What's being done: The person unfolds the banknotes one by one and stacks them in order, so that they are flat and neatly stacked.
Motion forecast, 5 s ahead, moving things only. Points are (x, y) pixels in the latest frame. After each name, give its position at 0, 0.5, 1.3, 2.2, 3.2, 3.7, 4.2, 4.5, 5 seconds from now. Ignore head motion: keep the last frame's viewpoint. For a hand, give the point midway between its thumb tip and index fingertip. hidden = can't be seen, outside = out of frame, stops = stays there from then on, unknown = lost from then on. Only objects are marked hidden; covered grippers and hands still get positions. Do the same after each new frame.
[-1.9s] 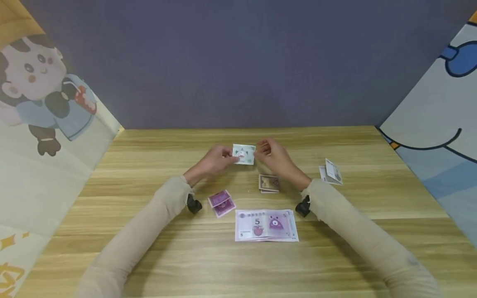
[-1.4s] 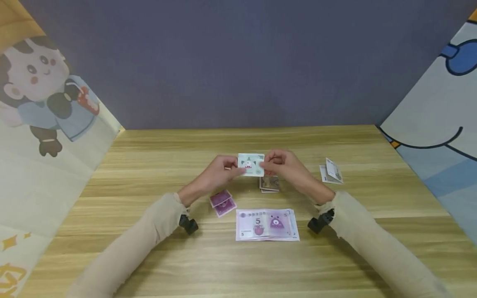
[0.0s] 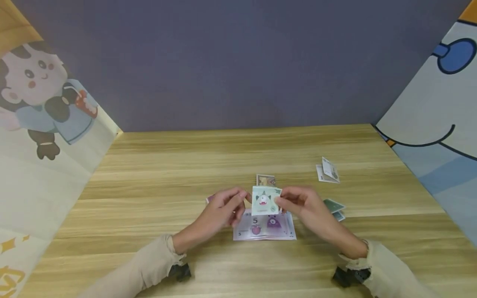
pale green 2 banknote: (265, 200) (259, 215) (266, 222) (265, 215) (264, 221) stops
left hand: (251, 201) (261, 207) (255, 216) (247, 215) (240, 222) (246, 219) (242, 221) stops
right hand: (278, 203) (267, 213) (272, 216) (284, 215) (289, 222) (290, 222) (292, 225) (291, 224) (303, 181)

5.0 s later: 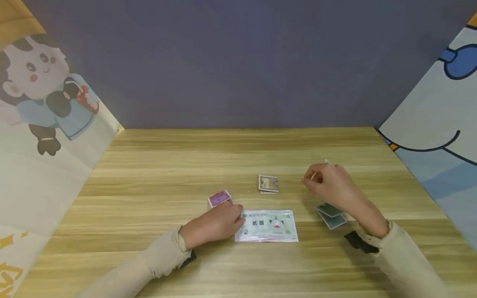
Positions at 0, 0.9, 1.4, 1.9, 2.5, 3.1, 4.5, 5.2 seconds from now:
white and olive 1 banknote: (326, 161) (330, 173) (328, 175) (330, 175) (325, 170) (304, 172) (272, 205) (273, 213)
left hand: (244, 223) (244, 224) (244, 224) (244, 224) (246, 224) (252, 218) (258, 210) (258, 216)
right hand: (307, 183) (336, 164) (334, 170) (337, 170) (329, 165) (307, 167) (282, 201) (265, 208)

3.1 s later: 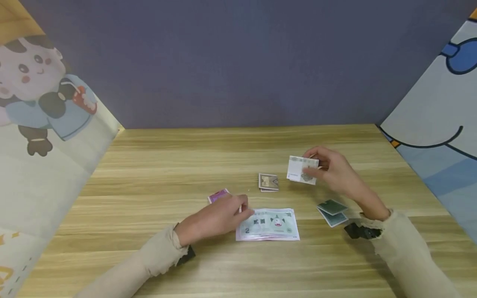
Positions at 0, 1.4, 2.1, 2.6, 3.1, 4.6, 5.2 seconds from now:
white and olive 1 banknote: (302, 170) (269, 202) (268, 210) (259, 217) (263, 216) (266, 214) (267, 221)
left hand: (252, 217) (257, 208) (258, 214) (254, 216) (251, 216) (243, 223) (245, 228)
right hand: (307, 165) (282, 199) (265, 206) (269, 214) (280, 211) (293, 219) (292, 224)

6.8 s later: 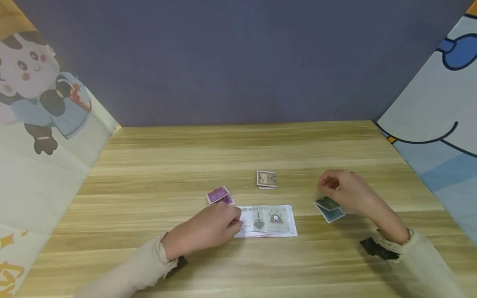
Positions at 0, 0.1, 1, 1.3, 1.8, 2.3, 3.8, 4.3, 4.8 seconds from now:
magenta banknote: (219, 196) (219, 196) (221, 199) (220, 201) (230, 186) (247, 188) (259, 201) (263, 203) (266, 205)
left hand: (238, 228) (236, 225) (219, 199) (215, 202) (224, 190) (240, 193) (249, 195) (248, 196) (245, 199)
right hand: (321, 188) (320, 188) (288, 182) (274, 191) (262, 193) (257, 192) (272, 200) (279, 203) (287, 205)

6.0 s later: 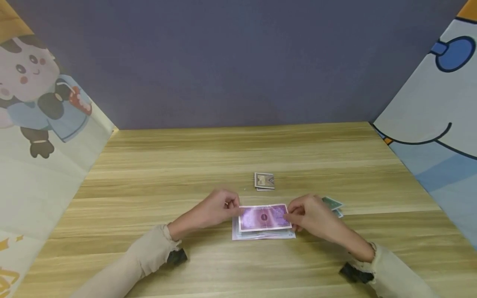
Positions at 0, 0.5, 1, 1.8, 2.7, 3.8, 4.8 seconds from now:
dark green banknote: (334, 205) (334, 205) (334, 205) (324, 211) (317, 222) (265, 197) (262, 203)
left hand: (242, 216) (240, 219) (239, 220) (237, 219) (240, 218) (255, 204) (251, 208)
right hand: (288, 222) (287, 223) (284, 211) (319, 199) (320, 214) (280, 194) (265, 196)

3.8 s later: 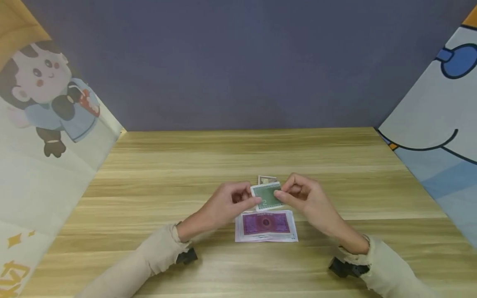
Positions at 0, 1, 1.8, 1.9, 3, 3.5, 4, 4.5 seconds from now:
dark green banknote: (267, 196) (264, 204) (266, 203) (266, 203) (268, 208) (265, 221) stops
left hand: (257, 205) (254, 209) (256, 204) (254, 204) (245, 216) (243, 227) stops
right hand: (282, 196) (268, 197) (280, 201) (281, 201) (292, 211) (288, 222) stops

